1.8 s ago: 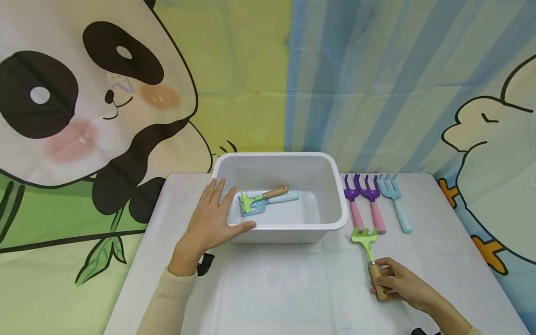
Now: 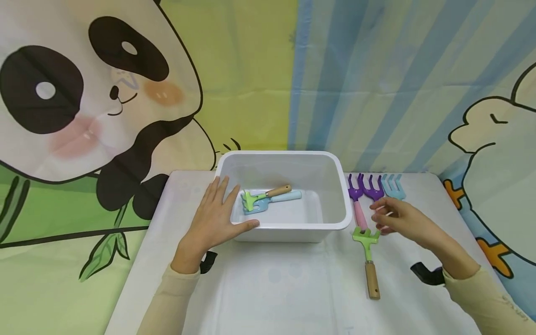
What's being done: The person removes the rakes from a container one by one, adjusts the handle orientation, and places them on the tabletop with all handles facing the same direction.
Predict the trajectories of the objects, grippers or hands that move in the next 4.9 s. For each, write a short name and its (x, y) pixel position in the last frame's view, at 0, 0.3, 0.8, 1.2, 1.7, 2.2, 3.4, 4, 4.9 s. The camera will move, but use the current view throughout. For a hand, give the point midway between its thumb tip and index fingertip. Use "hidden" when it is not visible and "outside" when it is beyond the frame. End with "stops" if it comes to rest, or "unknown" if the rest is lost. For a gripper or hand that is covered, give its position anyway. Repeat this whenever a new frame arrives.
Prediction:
green rake with wooden handle: (266, 195) (266, 195) (266, 195) (266, 195) (264, 195) (266, 199) (277, 188) (297, 183) (361, 198)
right hand: (370, 215) (345, 185) (287, 167) (266, 176) (263, 191) (266, 201) (279, 194) (301, 190) (362, 207)

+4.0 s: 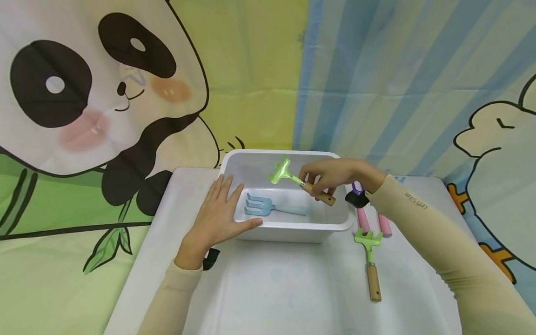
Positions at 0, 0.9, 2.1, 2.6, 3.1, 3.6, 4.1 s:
green rake with wooden handle: (301, 183) (366, 199) (411, 265) (404, 266) (401, 264) stops
right hand: (305, 190) (366, 209) (410, 274) (404, 273) (400, 272) (403, 263) (388, 211)

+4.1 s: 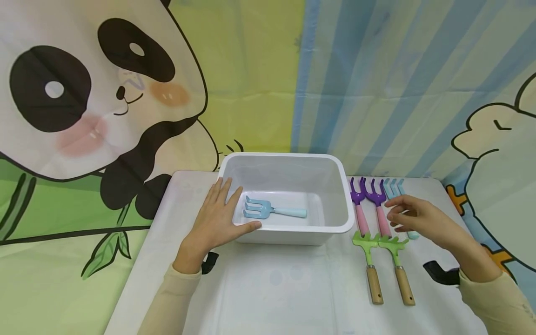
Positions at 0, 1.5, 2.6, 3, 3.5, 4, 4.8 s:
light blue rake: (275, 210) (275, 210) (274, 210) (274, 210) (276, 212) (276, 208) (295, 189)
right hand: (386, 213) (277, 184) (280, 214) (280, 214) (281, 218) (281, 213) (301, 197)

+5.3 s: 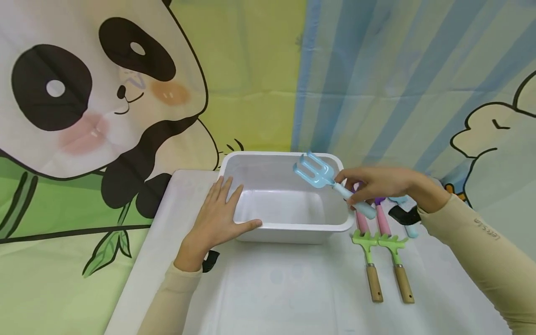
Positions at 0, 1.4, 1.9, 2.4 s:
light blue rake: (335, 185) (435, 254) (433, 265) (432, 276)
right hand: (340, 196) (434, 266) unknown

